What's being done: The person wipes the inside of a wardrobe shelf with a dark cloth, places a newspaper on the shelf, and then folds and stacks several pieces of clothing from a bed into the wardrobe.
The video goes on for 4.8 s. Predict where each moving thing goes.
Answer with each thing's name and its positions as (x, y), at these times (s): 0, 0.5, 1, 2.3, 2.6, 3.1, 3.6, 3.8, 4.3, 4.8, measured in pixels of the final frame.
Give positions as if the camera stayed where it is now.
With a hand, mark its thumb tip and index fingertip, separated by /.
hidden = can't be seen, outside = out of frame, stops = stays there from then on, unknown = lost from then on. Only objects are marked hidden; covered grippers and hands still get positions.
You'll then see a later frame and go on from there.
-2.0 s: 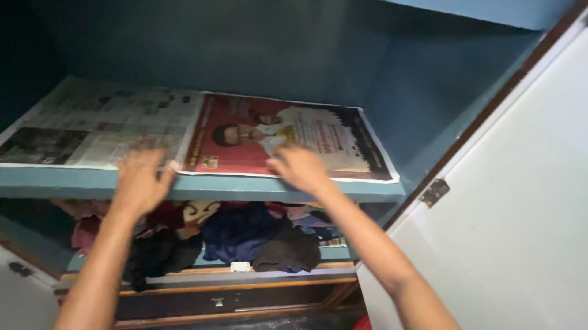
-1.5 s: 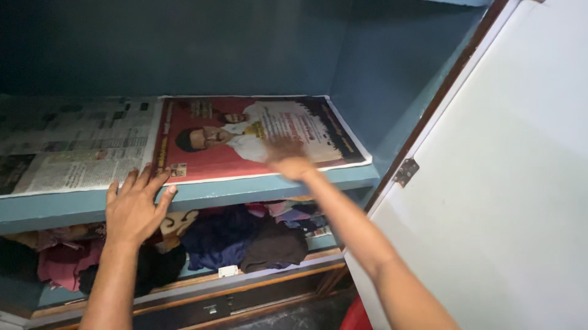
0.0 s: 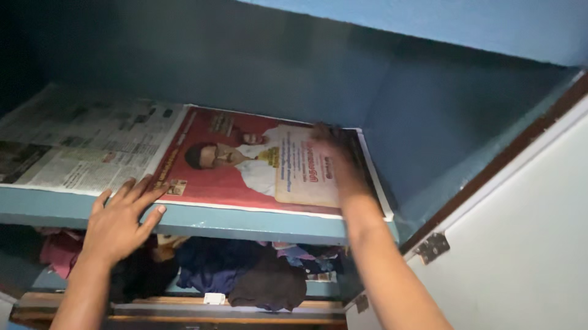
left hand: (163, 209)/(163, 186) (138, 228)/(80, 202) outside unknown
right hand: (308, 138)/(312, 125) (196, 199)/(180, 188) outside unknown

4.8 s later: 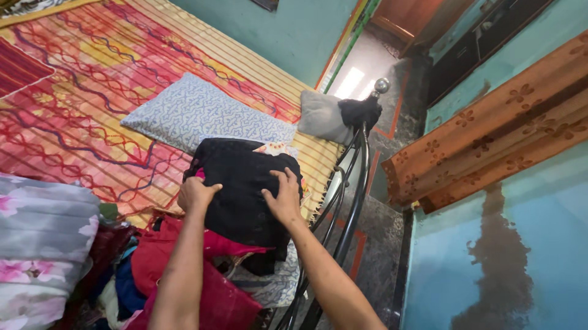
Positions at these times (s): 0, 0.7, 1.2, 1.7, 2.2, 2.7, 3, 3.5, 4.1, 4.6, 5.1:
black garment with paisley motifs: (246, 192) (258, 198) (257, 221) (343, 304) outside outside hidden hidden hidden hidden outside
left hand: (221, 187)/(200, 181) (229, 180)/(241, 158) (219, 203)/(250, 180) (149, 255)/(125, 225) (333, 318)/(348, 309) outside outside unknown
right hand: (265, 192)/(274, 173) (277, 168)/(281, 153) (282, 202)/(254, 200) (373, 260)/(339, 244) outside outside outside unknown

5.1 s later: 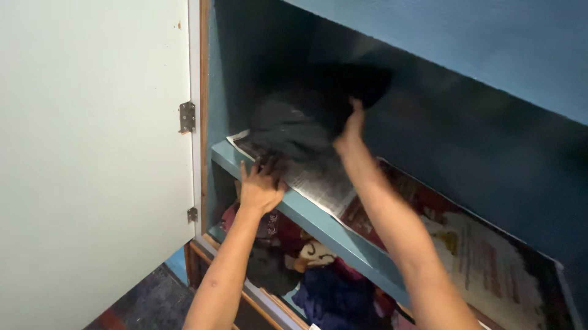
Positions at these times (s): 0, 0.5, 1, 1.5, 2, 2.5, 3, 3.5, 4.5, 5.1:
black garment with paisley motifs: (308, 115) (285, 135) (293, 146) (289, 150) (297, 144) (297, 144) (297, 144) hidden hidden hidden
left hand: (284, 181)/(280, 170) (291, 181)/(277, 182) (285, 158)/(279, 150) (291, 173)/(258, 147) (274, 158)/(257, 142) (202, 188)/(201, 176) outside outside outside outside
right hand: (352, 97)/(335, 93) (321, 149)/(340, 114) (296, 132)/(292, 114) (308, 109)/(316, 119) (262, 136)/(259, 128) (84, 273)/(61, 244) outside outside outside outside

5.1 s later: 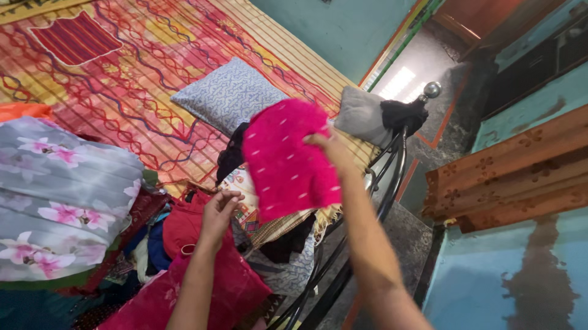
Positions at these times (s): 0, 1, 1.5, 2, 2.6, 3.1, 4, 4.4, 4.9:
bright pink patterned garment: (289, 160) (271, 182) (271, 177) (273, 180) (271, 180) (272, 115) (281, 189) (281, 191) (342, 230)
cream garment with colorful embroidery: (268, 211) (268, 211) (268, 211) (268, 211) (268, 211) (268, 211) (268, 211) (315, 143) (372, 159)
left hand: (235, 198)/(238, 194) (284, 216)/(282, 188) (286, 219)/(282, 191) (285, 221)/(281, 190) (263, 203)/(264, 194) (232, 194)/(231, 188) (273, 178)/(257, 164) (280, 175)/(275, 163) (390, 216)/(388, 178)
right hand: (307, 140)/(305, 129) (300, 164)/(313, 157) (268, 172)/(270, 156) (292, 164)/(311, 162) (281, 166)/(278, 155) (297, 146)/(279, 132) (298, 208)/(290, 188) (289, 187)/(289, 185) (370, 172)/(346, 158)

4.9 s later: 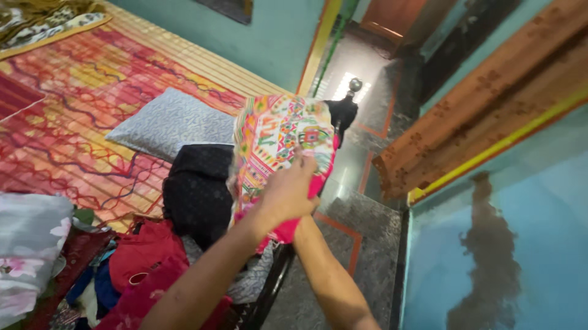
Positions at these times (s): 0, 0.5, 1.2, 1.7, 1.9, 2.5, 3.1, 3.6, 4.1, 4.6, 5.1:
bright pink patterned garment: (287, 225) outside outside hidden hidden hidden outside outside hidden outside outside
cream garment with colorful embroidery: (280, 151) outside outside hidden hidden hidden outside outside hidden outside outside
left hand: (318, 200)/(311, 166) (366, 283)/(361, 228) outside unknown
right hand: (299, 165)/(277, 158) (379, 313)/(345, 282) outside unknown

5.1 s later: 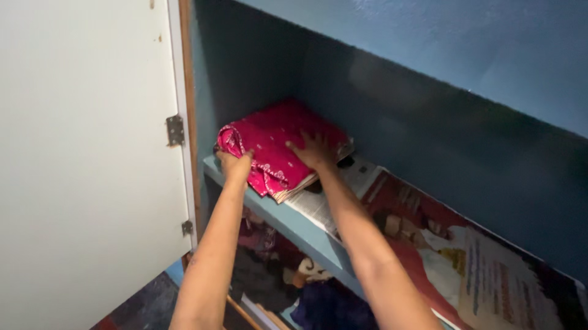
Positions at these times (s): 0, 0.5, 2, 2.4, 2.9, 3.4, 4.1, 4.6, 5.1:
bright pink patterned garment: (280, 147) (249, 156) hidden hidden hidden hidden hidden hidden hidden
left hand: (249, 151)/(222, 143) (120, 215)/(124, 214) outside outside outside outside outside outside outside
right hand: (286, 143)/(302, 128) (100, 224)/(97, 211) outside outside outside outside outside outside outside

